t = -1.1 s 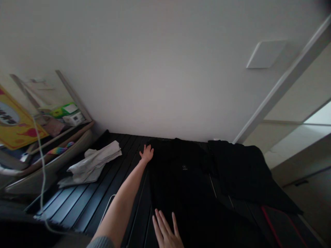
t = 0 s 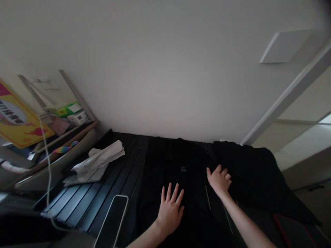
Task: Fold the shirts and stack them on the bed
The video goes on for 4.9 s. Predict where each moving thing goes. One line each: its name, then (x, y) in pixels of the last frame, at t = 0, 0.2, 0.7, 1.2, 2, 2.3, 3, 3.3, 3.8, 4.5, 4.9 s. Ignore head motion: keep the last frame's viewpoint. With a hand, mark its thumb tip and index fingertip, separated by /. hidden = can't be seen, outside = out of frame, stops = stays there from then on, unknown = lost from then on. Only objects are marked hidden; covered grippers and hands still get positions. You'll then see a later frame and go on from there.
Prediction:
black T-shirt with small logo: (181, 196) (181, 199) (175, 201) (161, 198) (160, 196) (163, 202) (168, 227) (169, 232) outside (161, 233) (162, 232)
left hand: (184, 207)/(185, 188) (183, 210)/(185, 192) (165, 208)/(161, 192) (160, 209)/(157, 193) (162, 211)/(166, 198) (165, 213)/(168, 197) outside/(155, 234) outside/(153, 243) outside outside outside
right hand: (210, 169)/(220, 167) (209, 167)/(212, 166) (188, 147)/(188, 145) (152, 159)/(147, 156) (164, 171)/(160, 165) (179, 212)/(174, 201) outside outside outside outside outside

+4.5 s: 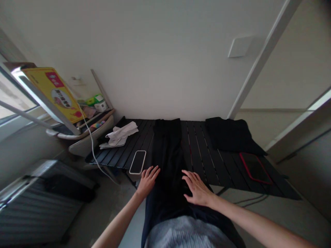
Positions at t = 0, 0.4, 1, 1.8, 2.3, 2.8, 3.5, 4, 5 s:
black T-shirt with small logo: (169, 160) (169, 160) (172, 163) (173, 165) (174, 165) (176, 165) (172, 153) (171, 151) (229, 130)
left hand: (153, 180)/(161, 170) (164, 188)/(161, 169) (158, 183)/(161, 170) (157, 186)/(158, 172) (161, 196)/(170, 190) (168, 182)/(173, 183) (159, 137)/(155, 128) (162, 150)/(159, 144) (223, 137)/(220, 130)
right hand: (187, 193)/(182, 180) (186, 182)/(181, 178) (204, 192)/(202, 195) (201, 195)/(198, 198) (205, 193)/(195, 188) (203, 183)/(196, 183) (177, 136)/(178, 127) (181, 145)/(181, 142) (237, 128)/(240, 124)

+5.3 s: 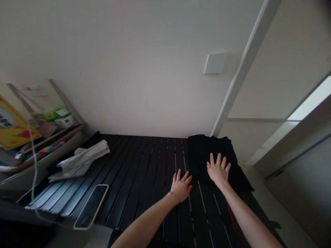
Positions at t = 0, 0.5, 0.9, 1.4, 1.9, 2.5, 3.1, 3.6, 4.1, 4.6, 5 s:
white T-shirt: (84, 158) (84, 158) (86, 157) (88, 157) (111, 174) (92, 170) (92, 170) (92, 170) (92, 170) (104, 189) (109, 214)
left hand: (193, 187)/(193, 177) (132, 167)/(133, 161) unknown
right hand: (209, 163)/(212, 156) (163, 181)/(165, 170) (163, 181)/(165, 171) (164, 182)/(166, 172) (163, 182)/(166, 173) (164, 182)/(166, 175) (165, 182)/(166, 175) (165, 182)/(166, 175) (154, 187)/(149, 176) (144, 169)/(145, 175) (135, 195)/(138, 180)

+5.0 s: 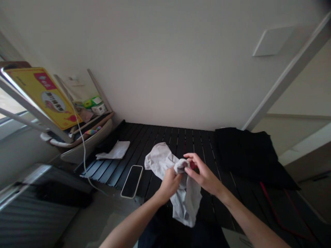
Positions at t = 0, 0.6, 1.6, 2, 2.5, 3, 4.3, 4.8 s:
white T-shirt: (178, 183) (204, 219) (181, 161) (178, 150) (182, 167) (180, 175) (177, 161) (174, 164)
left hand: (182, 173)/(185, 176) (189, 169)/(187, 168) (145, 147)/(144, 144) (172, 164)/(173, 157) (165, 182)/(167, 167) (160, 145)/(161, 142) (150, 140)/(144, 136) (141, 140)/(136, 137)
right hand: (185, 172)/(184, 161) (198, 187)/(196, 187) (211, 137)/(213, 134) (189, 165)/(181, 160) (220, 158)/(220, 161) (196, 154)/(199, 150) (193, 145)/(195, 138) (175, 158)/(175, 148)

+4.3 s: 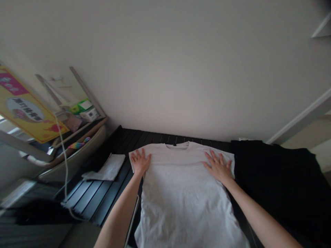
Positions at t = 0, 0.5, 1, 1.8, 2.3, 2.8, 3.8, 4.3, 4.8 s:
white T-shirt: (185, 193) (183, 203) (187, 211) (202, 218) (203, 212) (200, 212) (183, 215) (184, 226) (185, 235)
left hand: (150, 156)/(142, 149) (138, 156)/(132, 152) (141, 163)/(141, 159) (172, 148)/(173, 143) (180, 175)/(179, 164) (181, 186)/(179, 172) (172, 181)/(171, 167) (176, 181)/(176, 171) outside
right hand: (205, 163)/(206, 153) (183, 188)/(182, 173) outside outside outside (221, 180)/(225, 173) (173, 174)/(168, 169) outside outside

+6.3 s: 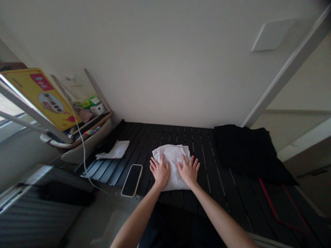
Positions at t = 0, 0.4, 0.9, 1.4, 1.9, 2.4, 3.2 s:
white T-shirt: (174, 167) (185, 170) (246, 151) (253, 146) (249, 150) stops
light grey garment: (116, 150) (116, 150) (116, 150) (116, 150) (116, 150) (122, 148) (167, 153)
left hand: (168, 163)/(163, 155) (177, 165)/(179, 157) (234, 148)/(235, 136) (204, 164)/(204, 154) (135, 154)/(134, 150) (124, 147)/(126, 147) (161, 132)/(160, 138)
right hand: (180, 164)/(184, 156) (192, 165)/(186, 156) (255, 146)/(251, 135) (235, 154)/(238, 148) (200, 168)/(202, 160) (200, 170)/(201, 162) (178, 164)/(173, 157)

